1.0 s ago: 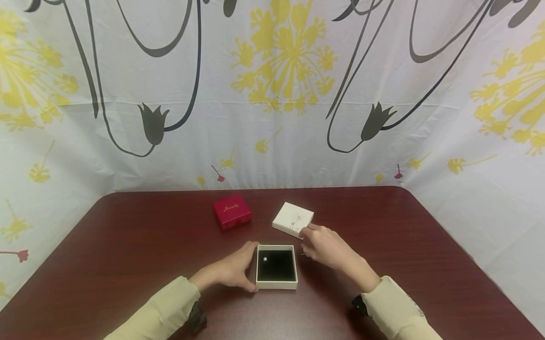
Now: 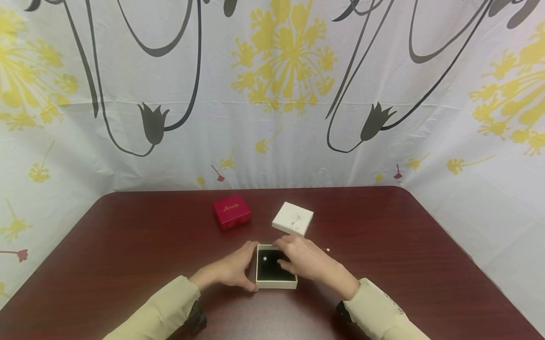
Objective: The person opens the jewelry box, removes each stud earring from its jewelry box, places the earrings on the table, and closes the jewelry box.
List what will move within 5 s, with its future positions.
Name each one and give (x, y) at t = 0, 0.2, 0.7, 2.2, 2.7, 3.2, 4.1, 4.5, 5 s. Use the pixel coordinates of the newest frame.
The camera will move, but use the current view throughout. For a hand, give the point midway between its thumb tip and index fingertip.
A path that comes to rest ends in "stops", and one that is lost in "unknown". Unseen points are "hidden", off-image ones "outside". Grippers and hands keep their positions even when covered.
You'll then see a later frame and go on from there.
small pearl stud earring: (265, 258) (265, 258) (265, 258) hidden hidden hidden hidden (279, 246) (291, 241)
right hand: (281, 255) (278, 257) (272, 262) (272, 259) (272, 258) (272, 258) (278, 253) (286, 248) (296, 241)

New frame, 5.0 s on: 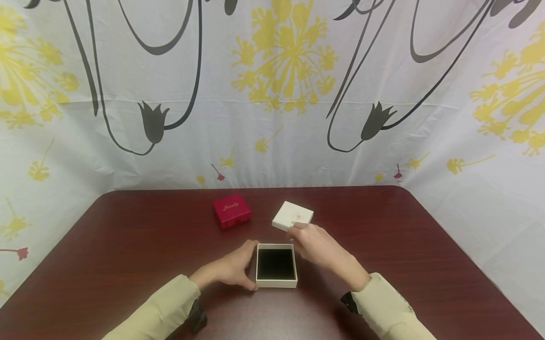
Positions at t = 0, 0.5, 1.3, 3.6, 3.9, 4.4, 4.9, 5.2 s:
small pearl stud earring: (291, 241) (301, 240) (316, 243) (330, 260) stops
right hand: (297, 240) (309, 241) (322, 244) (340, 261) (338, 260) (328, 249) (315, 237) (309, 229)

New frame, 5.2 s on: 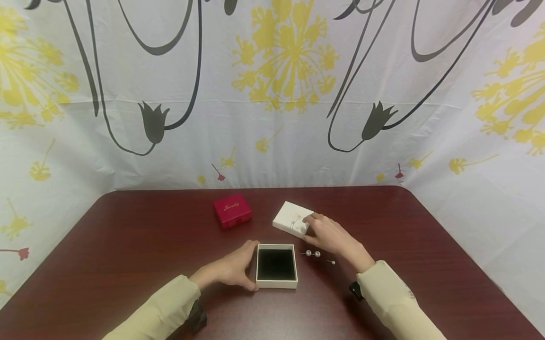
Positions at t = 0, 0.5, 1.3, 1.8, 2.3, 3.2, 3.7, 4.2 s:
white jewelry box lid with flower print: (294, 218) (294, 218) (293, 218) (293, 218) (294, 220) (295, 220) (291, 224) (287, 233)
right hand: (309, 230) (303, 223) (300, 223) (299, 224) (301, 227) (305, 225) (301, 227) (296, 236)

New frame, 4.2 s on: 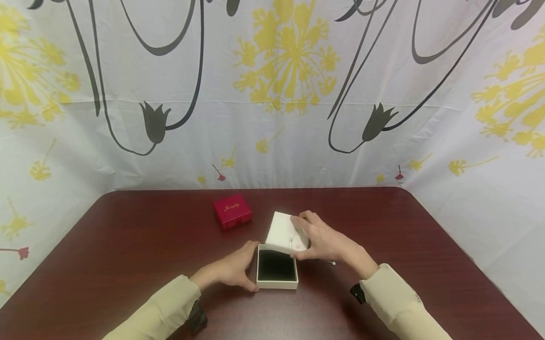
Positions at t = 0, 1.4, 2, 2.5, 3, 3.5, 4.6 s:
white jewelry box lid with flower print: (288, 233) (279, 259) (278, 261) stops
right hand: (297, 236) (287, 262) (285, 265) (285, 266) (287, 265) stops

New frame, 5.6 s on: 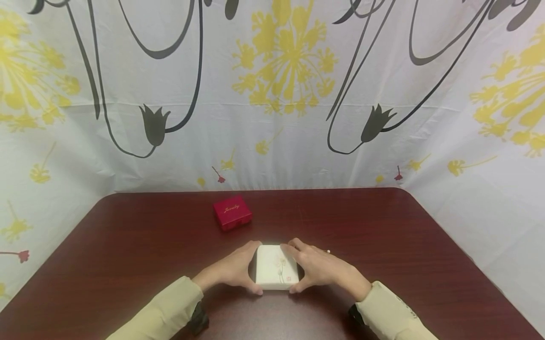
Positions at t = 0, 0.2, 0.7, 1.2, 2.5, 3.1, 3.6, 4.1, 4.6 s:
white jewelry box lid with flower print: (278, 265) (278, 265) (278, 266) (278, 265) (282, 229) (285, 216) (286, 213) stops
white jewelry box base with black lining: (277, 287) (277, 287) (277, 287) (277, 287) (282, 247) (285, 232) (286, 229) (288, 227) (289, 225)
left hand: (268, 269) (268, 269) (267, 269) (267, 266) (277, 229) (280, 215) (280, 213) (284, 214) (282, 210)
right hand: (291, 269) (291, 269) (290, 268) (291, 267) (295, 230) (298, 218) (299, 216) stops

